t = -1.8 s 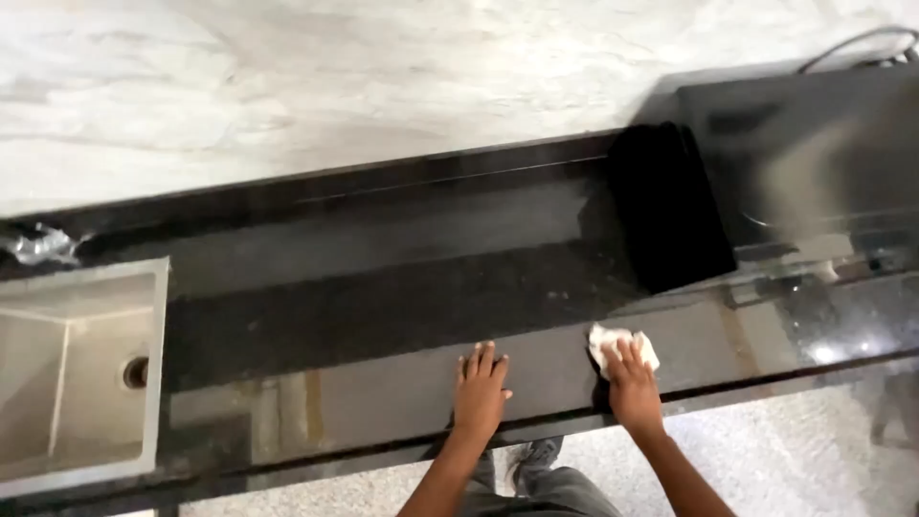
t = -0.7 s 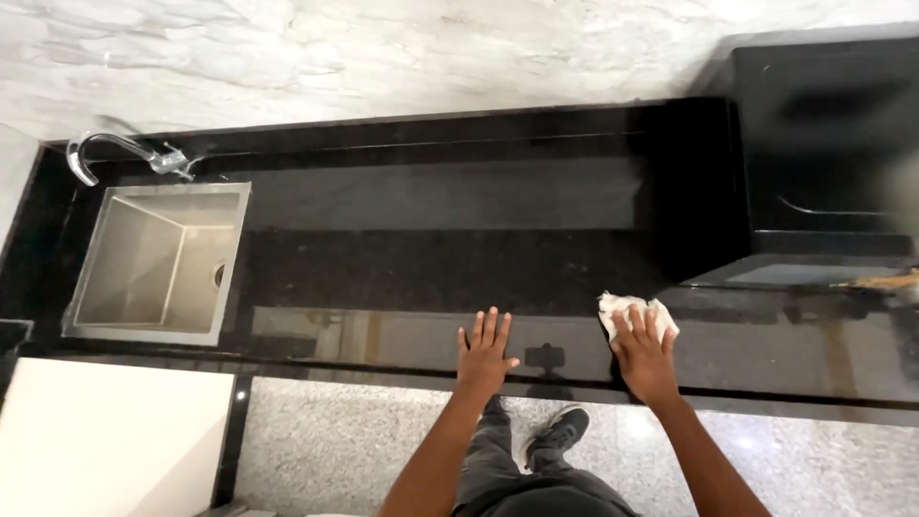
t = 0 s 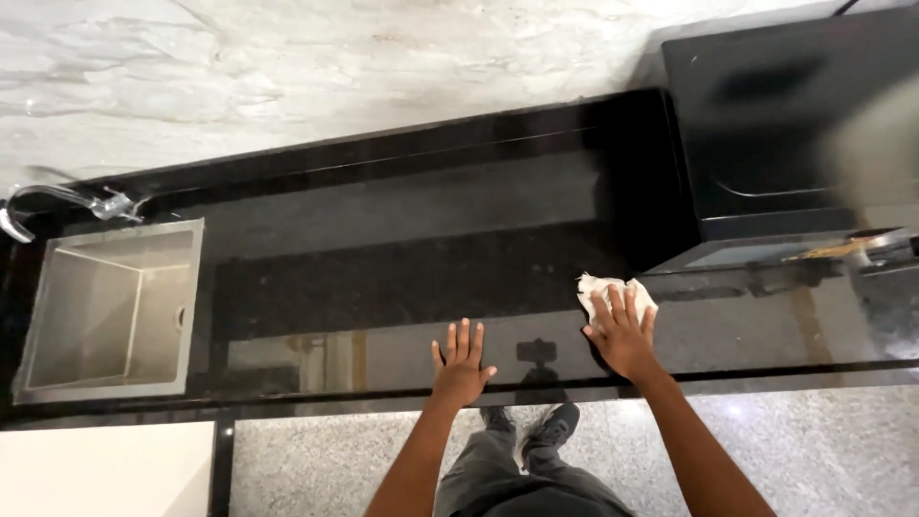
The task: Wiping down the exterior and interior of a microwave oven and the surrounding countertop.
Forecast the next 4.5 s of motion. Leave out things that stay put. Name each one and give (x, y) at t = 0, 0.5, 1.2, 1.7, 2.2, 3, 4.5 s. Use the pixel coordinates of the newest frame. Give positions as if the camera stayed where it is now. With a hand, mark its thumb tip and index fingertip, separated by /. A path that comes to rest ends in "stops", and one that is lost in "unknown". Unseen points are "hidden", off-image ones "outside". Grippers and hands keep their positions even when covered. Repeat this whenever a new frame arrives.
white cleaning cloth: (613, 299) (584, 326) (605, 339) (629, 333) (625, 315) (656, 310) (653, 350)
left hand: (494, 368)/(479, 325) (501, 375)/(485, 331) (506, 374)/(489, 327) (505, 371)/(490, 327) (558, 374)/(539, 317) (552, 377)/(536, 320) (540, 373)/(533, 321)
right hand: (585, 331)/(594, 293) (580, 357)/(566, 329) (600, 367)/(589, 334) (623, 346)/(621, 329) (605, 347)/(607, 312) (619, 347)/(635, 305) (657, 374)/(649, 349)

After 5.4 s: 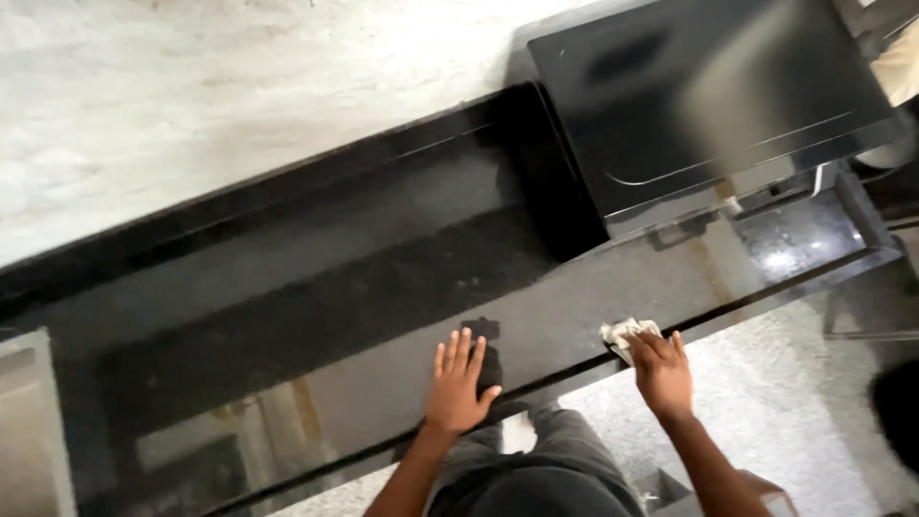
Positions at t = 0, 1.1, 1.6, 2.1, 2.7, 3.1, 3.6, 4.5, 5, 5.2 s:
white cleaning cloth: (630, 339) (633, 316) (640, 300) (633, 280) (625, 276) (631, 285) (639, 311) (655, 322) (658, 308) (656, 308)
left hand: (500, 386)/(480, 338) (517, 377)/(494, 332) (527, 367)/(498, 330) (502, 279)/(469, 224) (541, 355)/(512, 317) (542, 359)/(512, 318) (542, 356)/(513, 317) (572, 333)/(562, 306) (579, 365)/(564, 316) (572, 368)/(555, 318)
right hand: (635, 352)/(628, 338) (618, 333)/(609, 304) (617, 329)/(606, 296) (625, 307)/(609, 282) (596, 311)/(597, 270) (596, 321)/(602, 277) (609, 351)/(614, 304) (652, 337)/(644, 321) (647, 334)/(633, 303) (643, 336)/(627, 303)

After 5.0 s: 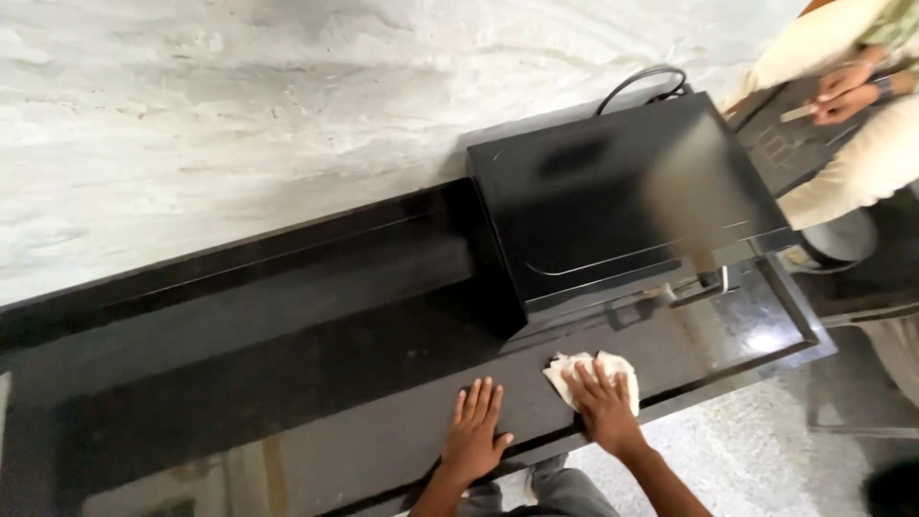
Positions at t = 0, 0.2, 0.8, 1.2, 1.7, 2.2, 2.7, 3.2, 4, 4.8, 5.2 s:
white cleaning cloth: (592, 381) (591, 380) (601, 355) (599, 342) (602, 351) (595, 328) (572, 337) (536, 385) (549, 388) (607, 363) (578, 373)
left hand: (511, 437)/(498, 387) (507, 439)/(493, 388) (510, 442)/(489, 383) (507, 411)/(484, 375) (519, 426)/(484, 386) (502, 395)/(477, 370) (518, 431)/(480, 381) (515, 406)/(486, 367) (513, 403)/(484, 364) (531, 419)/(497, 389) (511, 419)/(485, 391)
right hand: (582, 406)/(567, 375) (579, 408)/(563, 374) (585, 383)/(573, 353) (593, 375)/(579, 348) (594, 383)/(578, 355) (593, 377)/(575, 352) (563, 371)/(548, 345) (554, 401)/(534, 387) (578, 408)/(565, 402) (617, 379)/(607, 356) (591, 378)/(582, 377)

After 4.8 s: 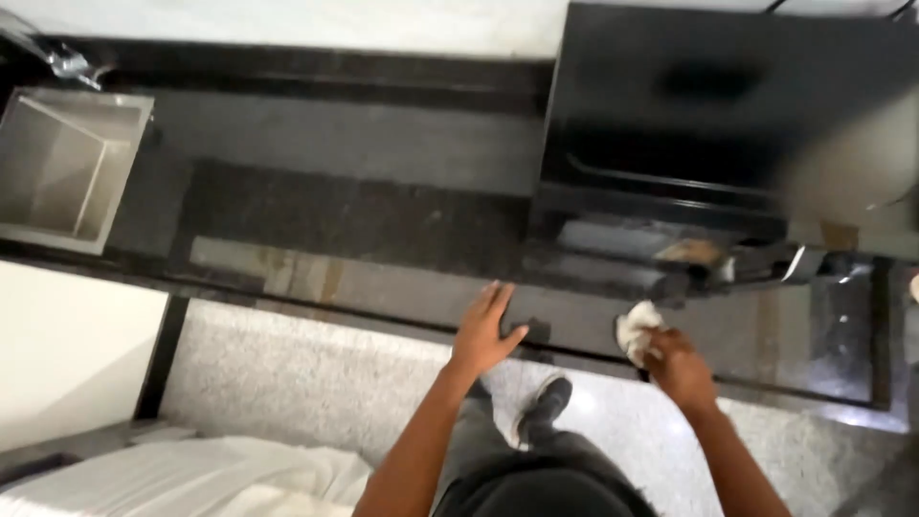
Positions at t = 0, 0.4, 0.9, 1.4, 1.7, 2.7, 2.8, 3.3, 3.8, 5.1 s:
white cleaning cloth: (639, 330) (600, 319) (605, 330) (626, 298) (644, 292) (688, 301) (706, 325) (689, 337) (667, 338) (643, 331)
left hand: (524, 328)/(508, 283) (510, 321)/(501, 283) (520, 318)/(509, 281) (536, 328)/(541, 298) (532, 332)/(542, 307) (532, 321)/(533, 262) (532, 321)/(533, 262) (547, 334)/(538, 267) (544, 333)/(539, 300) (552, 321)/(536, 278)
right hand: (639, 350)/(644, 324) (611, 332)/(602, 325) (605, 350)/(602, 341) (613, 322)/(599, 301) (632, 315)/(621, 296) (637, 326)/(664, 295) (647, 344)/(674, 320) (643, 371)/(669, 322) (657, 370)/(646, 340) (660, 349)/(644, 335)

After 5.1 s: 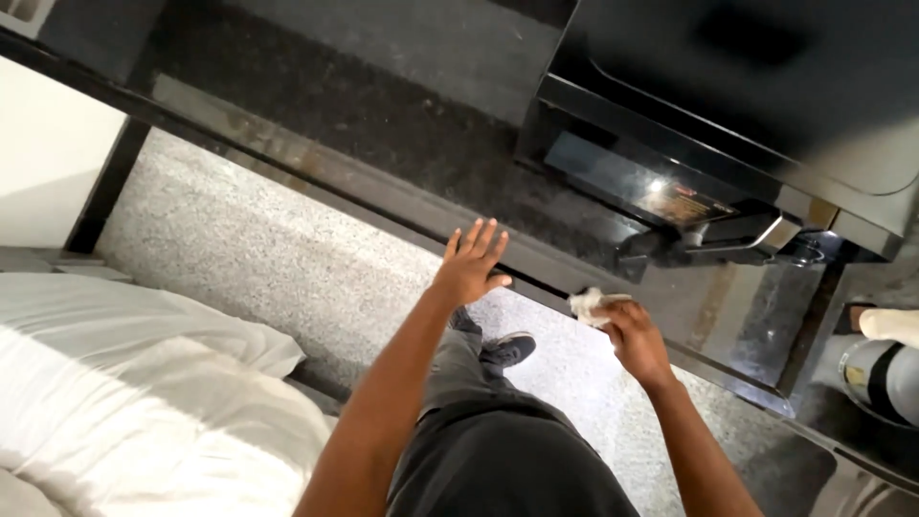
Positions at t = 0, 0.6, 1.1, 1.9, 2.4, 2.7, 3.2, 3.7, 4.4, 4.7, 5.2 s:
white cleaning cloth: (595, 306) (639, 297) (811, 307) outside outside outside outside (601, 306) (610, 293) (609, 285) (605, 281)
black microwave oven: (747, 93) (747, 93) (747, 93) (748, 135) (740, 153) (740, 142) (737, 143) (727, 102) stops
left hand: (509, 278)/(504, 231) (504, 276)/(501, 236) (485, 139)/(475, 115) (565, 135)/(537, 82) (558, 136)/(528, 85) (561, 125)/(527, 77) (543, 138)/(516, 101) (514, 286)/(508, 230) (513, 292)/(509, 240) (489, 288)/(499, 249) (492, 284)/(507, 244)
right hand: (607, 327)/(595, 310) (609, 321)/(613, 295) (851, 319)/(840, 295) outside/(909, 222) (909, 235)/(878, 216) (912, 228)/(883, 208) outside/(900, 249) (591, 330)/(596, 300) (557, 316)/(591, 273) (565, 302)/(588, 268) (559, 302)/(592, 266)

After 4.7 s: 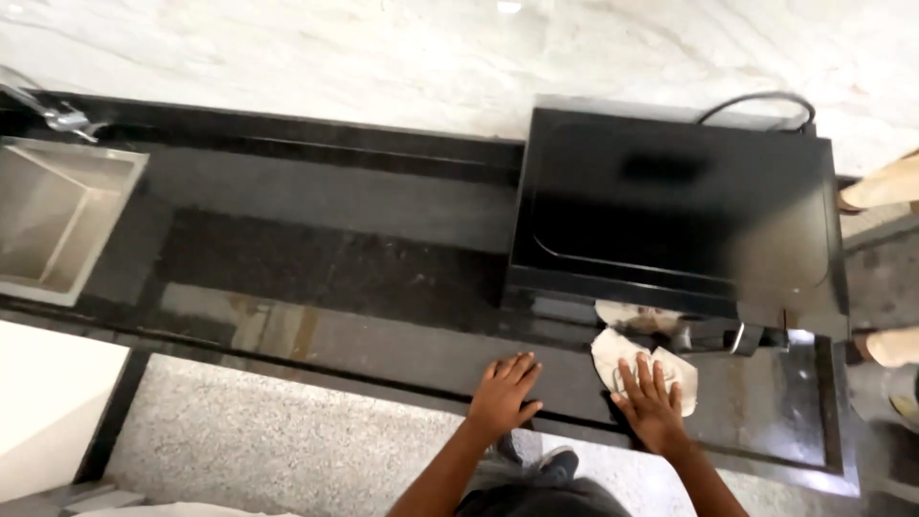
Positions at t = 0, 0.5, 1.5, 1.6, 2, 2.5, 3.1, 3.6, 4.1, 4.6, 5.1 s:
white cleaning cloth: (645, 373) (640, 372) (680, 385) (679, 377) (666, 387) (640, 392) (662, 392) (660, 397) (667, 384) (668, 381) (695, 368)
left hand: (539, 404)/(537, 365) (541, 401)/(544, 360) (548, 393)/(544, 351) (546, 391)/(544, 350) (553, 387)/(552, 348) (548, 391)/(547, 348) (562, 413)/(542, 357) (555, 401)/(535, 350) (556, 404)/(531, 346) stops
right hand: (611, 400)/(620, 362) (606, 402)/(624, 361) (634, 408)/(659, 369) (629, 394)/(660, 359) (621, 417)/(649, 375) (636, 423)/(619, 386) (638, 420)/(652, 380) (647, 421)/(646, 384) (652, 405)/(650, 368) (660, 406)/(652, 372) (679, 388)/(680, 357)

